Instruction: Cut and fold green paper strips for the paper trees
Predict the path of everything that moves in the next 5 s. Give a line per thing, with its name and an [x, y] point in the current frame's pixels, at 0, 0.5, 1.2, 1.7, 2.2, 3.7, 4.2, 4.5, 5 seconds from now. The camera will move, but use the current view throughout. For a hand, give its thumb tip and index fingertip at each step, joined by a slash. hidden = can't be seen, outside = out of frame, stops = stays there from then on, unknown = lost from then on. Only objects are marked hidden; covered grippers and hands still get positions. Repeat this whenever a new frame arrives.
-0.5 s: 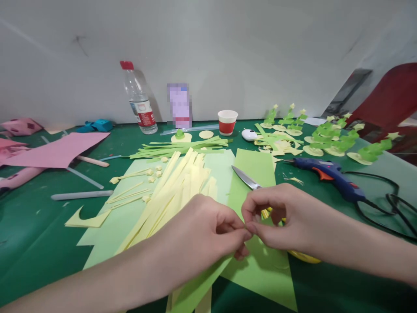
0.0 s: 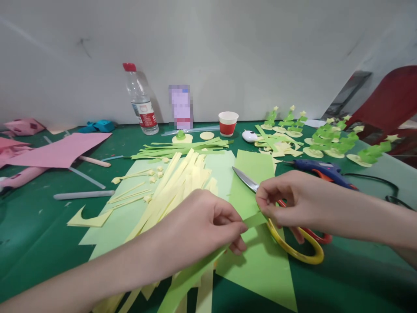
green paper strip: [205, 263] [210, 242] [207, 244] [222, 231] [244, 219] [247, 222] [258, 225] [256, 233] [242, 222]
left hand: [248, 227]/[250, 260] [250, 218]/[251, 230] [264, 224]/[260, 243] [261, 225]/[258, 237] [251, 230]/[245, 244] [252, 236]/[240, 250] [258, 240]/[247, 259] [260, 240]/[246, 268] [258, 216]/[224, 247]
right hand: [265, 223]/[269, 226] [252, 196]/[263, 209] [239, 216]/[261, 229] [277, 182]/[296, 196] [295, 172]/[290, 184] [275, 222]/[270, 228] [286, 224]/[318, 258] [268, 224]/[270, 239] [280, 233]/[263, 245]

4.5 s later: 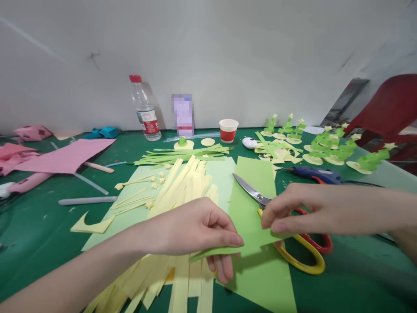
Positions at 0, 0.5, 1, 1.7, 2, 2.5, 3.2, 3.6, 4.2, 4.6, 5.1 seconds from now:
green paper strip: [255, 241] [242, 230] [281, 181] [229, 219] [214, 223] [237, 223] [244, 253] [249, 269] [238, 243] [243, 241] [249, 259]
left hand: [259, 248]/[245, 276] [257, 225]/[224, 254] [213, 189]/[194, 203] [225, 179]/[242, 197] [237, 193]/[241, 219] [246, 230]/[239, 262] [237, 260]/[236, 303] [260, 274]/outside [253, 256]/outside [248, 253]/[239, 294] [248, 267]/[247, 311]
right hand: [266, 233]/[269, 248] [279, 241]/[262, 254] [284, 185]/[308, 214] [224, 226]/[215, 245] [244, 196]/[242, 203] [266, 202]/[259, 196] [256, 259]/[250, 266] [278, 265]/[277, 276] [307, 211]/[327, 232] [254, 233]/[254, 243] [249, 265]/[252, 268]

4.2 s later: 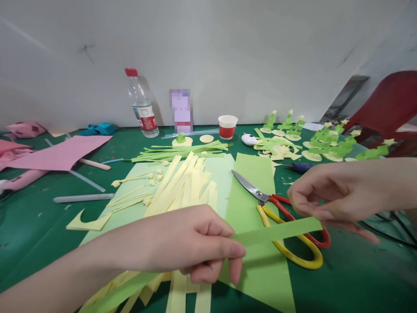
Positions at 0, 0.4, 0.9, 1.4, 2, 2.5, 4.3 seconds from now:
green paper strip: [237, 239] [242, 238] [248, 256] [224, 257] [253, 243] [248, 253] [309, 238]
left hand: [253, 252]/[233, 310] [247, 249]/[238, 290] [247, 263]/[246, 307] [238, 266]/outside [264, 271]/[252, 259] [248, 253]/[249, 264] [210, 230]/[211, 240]
right hand: [307, 207]/[327, 227] [254, 229]/[254, 239] [248, 261]/[251, 264] [298, 220]/[316, 225] [263, 239]/[260, 258] [262, 254]/[257, 265] unknown

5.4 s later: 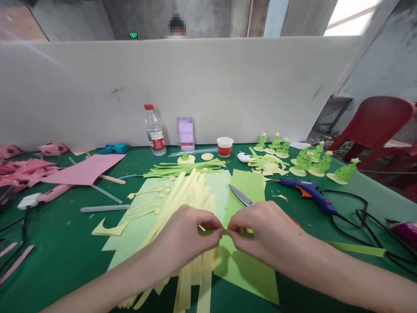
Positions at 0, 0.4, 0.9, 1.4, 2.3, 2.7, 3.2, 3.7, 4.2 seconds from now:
green paper strip: [306, 242] [308, 234] [267, 227] [252, 210] [289, 206] [289, 214] [275, 201] [252, 208] [247, 194]
left hand: [220, 230]/[226, 240] [192, 217]/[192, 223] [210, 229]/[210, 213] [206, 226]/[205, 210] [222, 203]/[222, 208] [220, 207]/[221, 215] [199, 176]/[201, 185] [224, 211]/[223, 225] [196, 188]/[191, 200]
right hand: [238, 229]/[241, 243] [260, 218]/[259, 227] [234, 222]/[234, 210] [245, 212]/[243, 202] [228, 205]/[224, 212] [234, 210]/[231, 218] [242, 204]/[239, 211] [231, 212]/[231, 218] [252, 199]/[262, 202]

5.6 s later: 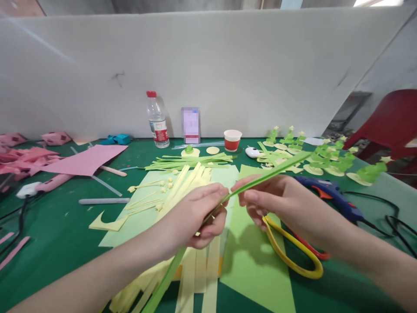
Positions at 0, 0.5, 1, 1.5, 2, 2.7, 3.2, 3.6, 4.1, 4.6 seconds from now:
green paper strip: [225, 198] [237, 194] [228, 206] [218, 185] [238, 195] [241, 200] [242, 212] [243, 210] [201, 207] [192, 228]
left hand: [229, 186]/[221, 207] [236, 193]/[235, 222] [229, 195]/[227, 224] [208, 186]/[206, 194] [232, 195]/[234, 187] [235, 200]/[235, 201] [239, 208]/[237, 220] [240, 207]/[242, 216] [232, 203]/[230, 213] [226, 210]/[231, 232]
right hand: [237, 193]/[234, 200] [235, 195]/[238, 206] [236, 200]/[229, 201] [261, 171]/[266, 173] [241, 195]/[231, 202] [240, 210]/[240, 216] [250, 206]/[249, 219] [254, 208]/[248, 220] [273, 191]/[272, 203] [265, 194]/[274, 202]

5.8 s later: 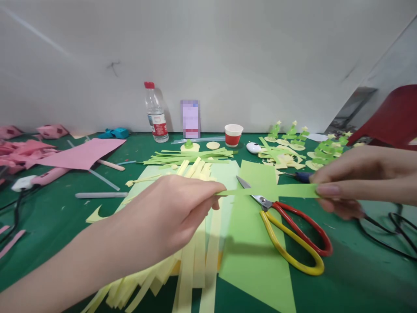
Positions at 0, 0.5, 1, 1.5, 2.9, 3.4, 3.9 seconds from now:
green paper strip: [227, 193] [245, 196] [242, 204] [244, 222] [251, 245] [255, 239] [230, 208]
right hand: [309, 194]/[342, 219] [282, 211]/[292, 235] [260, 217]/[280, 237] [251, 230]/[265, 243] [277, 237]/[304, 254] [256, 236]/[275, 258] [284, 174]/[281, 182]

